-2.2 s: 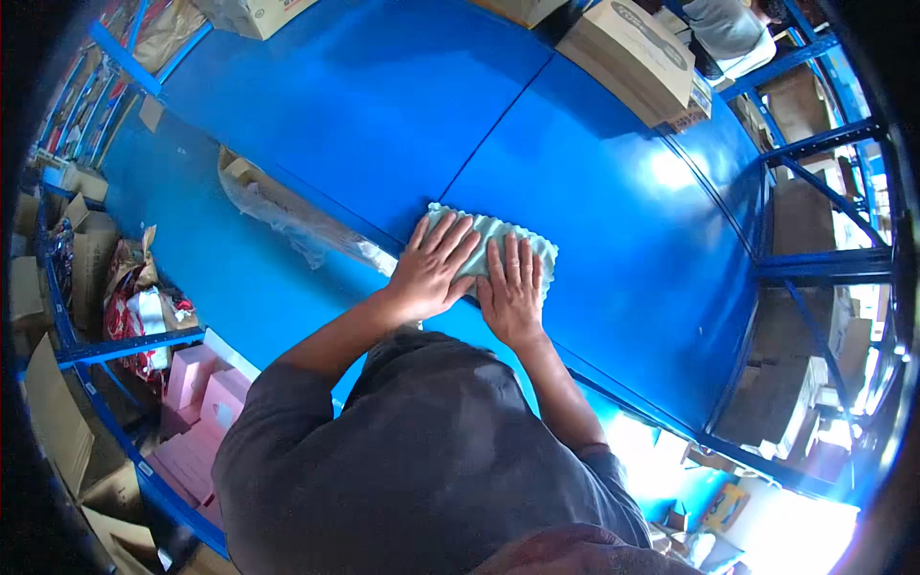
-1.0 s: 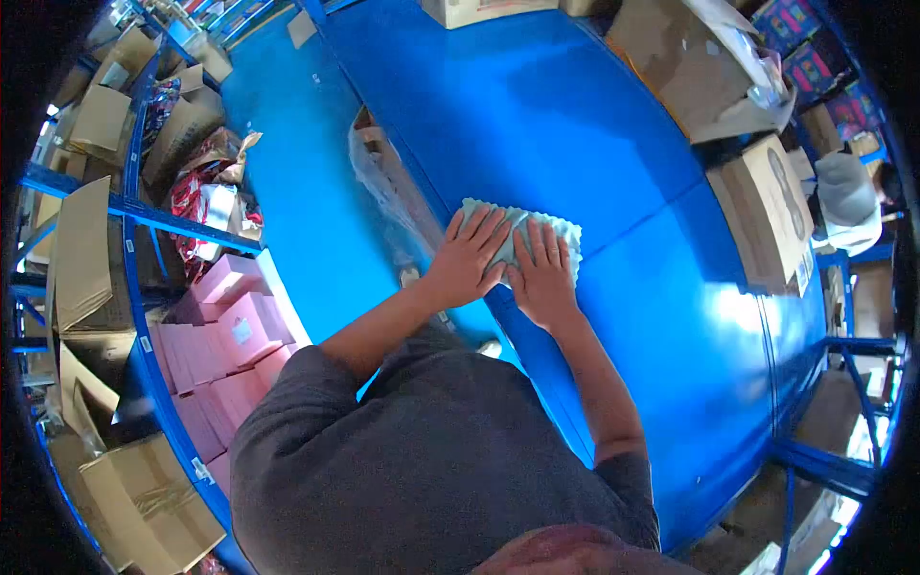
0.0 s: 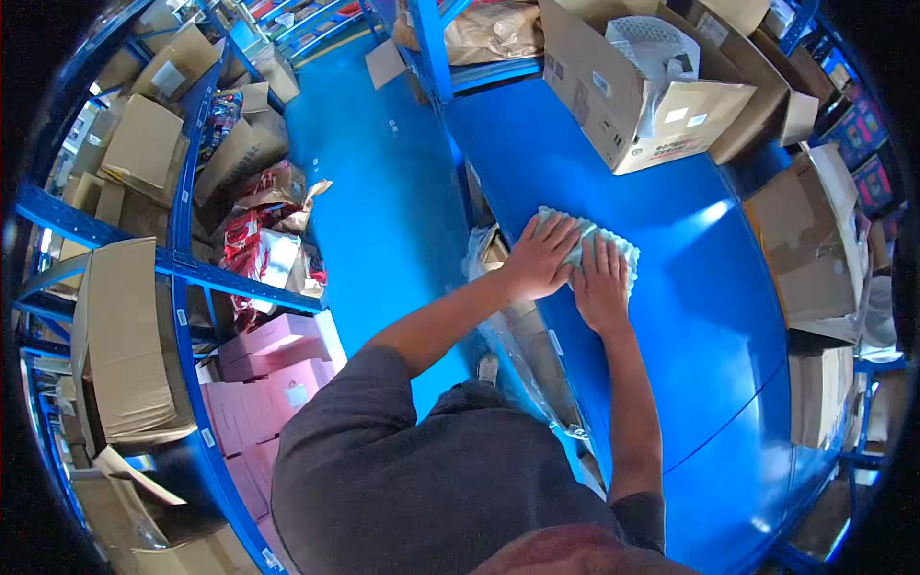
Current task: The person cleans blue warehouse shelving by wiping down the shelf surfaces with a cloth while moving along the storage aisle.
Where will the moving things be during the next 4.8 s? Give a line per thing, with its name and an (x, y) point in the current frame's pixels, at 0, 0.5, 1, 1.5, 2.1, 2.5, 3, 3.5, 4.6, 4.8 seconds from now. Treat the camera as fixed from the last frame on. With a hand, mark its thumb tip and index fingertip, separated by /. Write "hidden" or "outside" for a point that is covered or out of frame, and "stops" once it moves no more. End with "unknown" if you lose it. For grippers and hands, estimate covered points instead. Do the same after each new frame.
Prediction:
light green cleaning cloth: (585, 249) (589, 280) (635, 387) (666, 388) (715, 311) (703, 327) (659, 405) (663, 409) (711, 358) (689, 392)
right hand: (577, 274)/(586, 244) (579, 305)/(591, 274) (621, 416)/(636, 391) (645, 414)/(664, 390) (702, 330)/(716, 311) (693, 344)/(709, 325) (641, 423)/(664, 401) (641, 431)/(664, 408) (700, 373)/(719, 356) (676, 408)/(697, 390)

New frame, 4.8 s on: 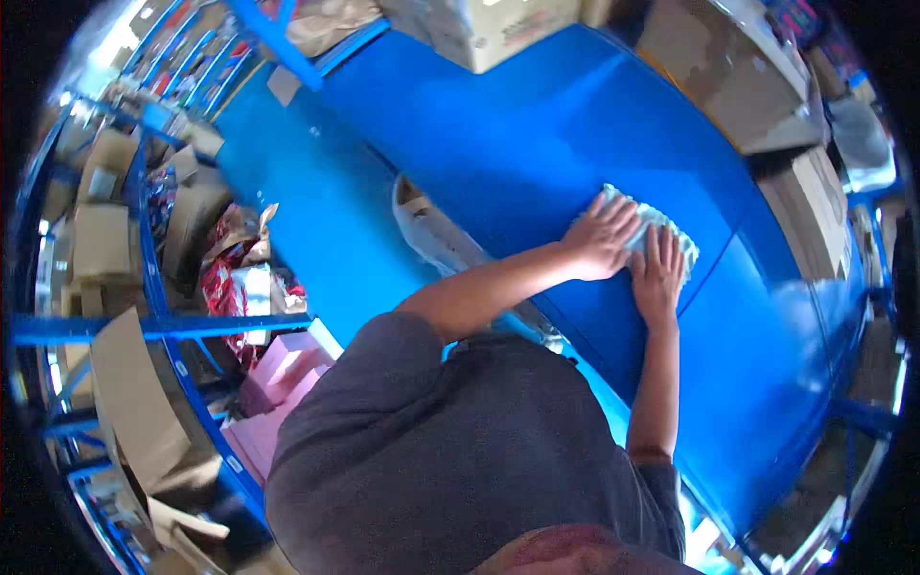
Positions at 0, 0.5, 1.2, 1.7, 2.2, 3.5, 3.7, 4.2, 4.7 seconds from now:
light green cleaning cloth: (643, 231) (634, 257) (701, 190) (641, 114) (517, 104) (606, 264) (605, 256) (583, 224) (570, 195)
left hand: (630, 251)/(637, 217) (615, 282)/(630, 246) (683, 200)/(696, 178) (629, 122)/(634, 97) (495, 122)/(495, 96) (589, 287)/(600, 250) (589, 284)/(598, 245) (573, 250)/(576, 212) (562, 222)/(563, 184)
right hand: (638, 255)/(652, 227) (628, 278)/(644, 247) (693, 201)/(707, 184) (634, 125)/(649, 108) (515, 125)/(521, 102) (594, 300)/(604, 266) (591, 299)/(600, 264) (579, 261)/(581, 226) (570, 234)/(571, 198)

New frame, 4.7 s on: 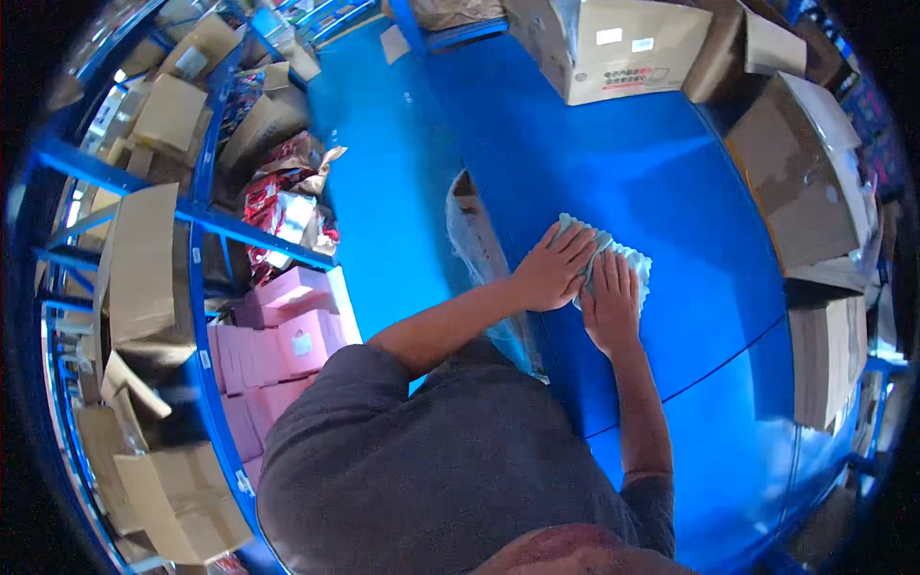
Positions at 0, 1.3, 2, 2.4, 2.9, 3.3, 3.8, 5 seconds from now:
light green cleaning cloth: (599, 256) (508, 100) (591, 164) (654, 145) (690, 134) (679, 141) (644, 158) (667, 192)
left hand: (582, 277)/(597, 243) (494, 109)/(505, 87) (573, 171)/(601, 155) (642, 146)/(659, 130) (681, 135)/(693, 122) (667, 144)/(678, 127) (628, 160)/(641, 142) (647, 196)/(673, 182)
right hand: (585, 291)/(599, 259) (497, 117)/(510, 98) (568, 179)/(592, 163) (638, 157)/(657, 144) (679, 149)/(692, 139) (670, 157)/(679, 138) (636, 176)/(656, 163) (651, 203)/(673, 195)

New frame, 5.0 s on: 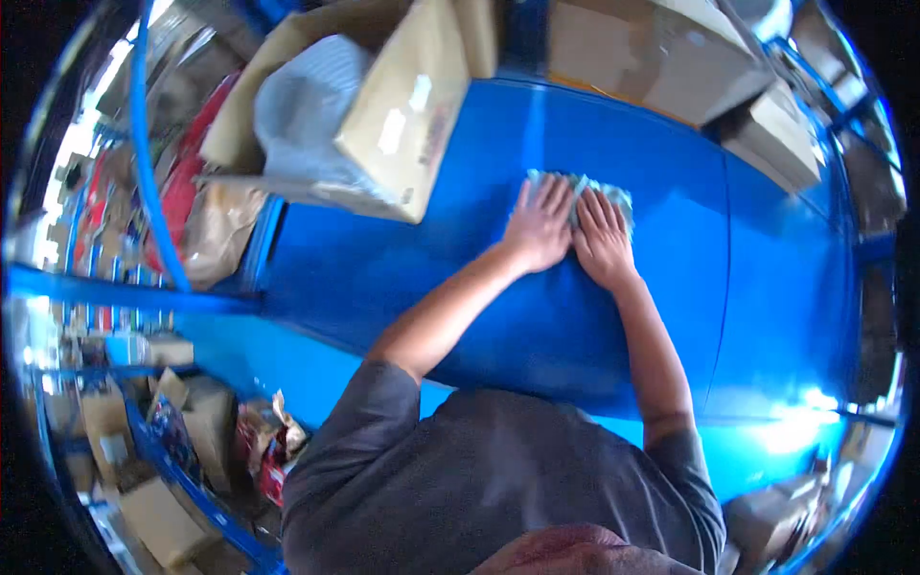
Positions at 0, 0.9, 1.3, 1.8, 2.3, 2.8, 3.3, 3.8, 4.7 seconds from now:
light green cleaning cloth: (576, 203) (590, 159) (583, 208) (549, 338) (607, 397) (684, 401) (632, 391) (535, 346) (644, 360)
left hand: (567, 226)/(571, 187) (576, 173)/(578, 145) (565, 226)/(571, 195) (532, 353)/(546, 319) (594, 415)/(608, 379) (666, 419)/(686, 389) (613, 414)/(631, 382) (519, 365)/(527, 328) (615, 383)/(632, 349)
right hand: (577, 229)/(582, 198) (585, 178)/(590, 151) (580, 237)/(586, 205) (545, 362)/(554, 326) (597, 425)/(612, 392) (664, 425)/(685, 401) (618, 418)/(638, 389) (532, 374)/(542, 335) (627, 398)/(644, 361)

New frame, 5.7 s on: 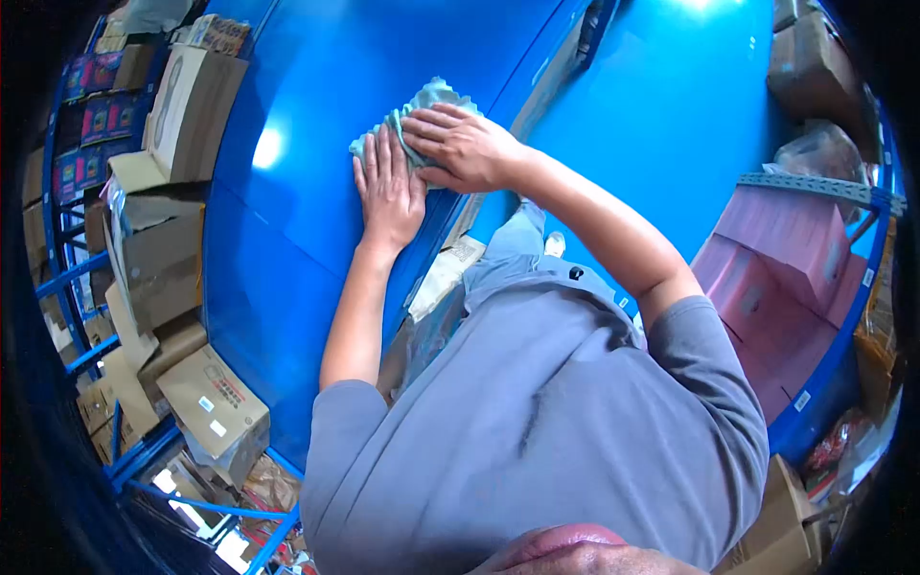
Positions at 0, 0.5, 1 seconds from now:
light green cleaning cloth: (410, 132) (477, 14) outside
right hand: (420, 178)/(405, 138) (486, 45)/(475, 10) outside

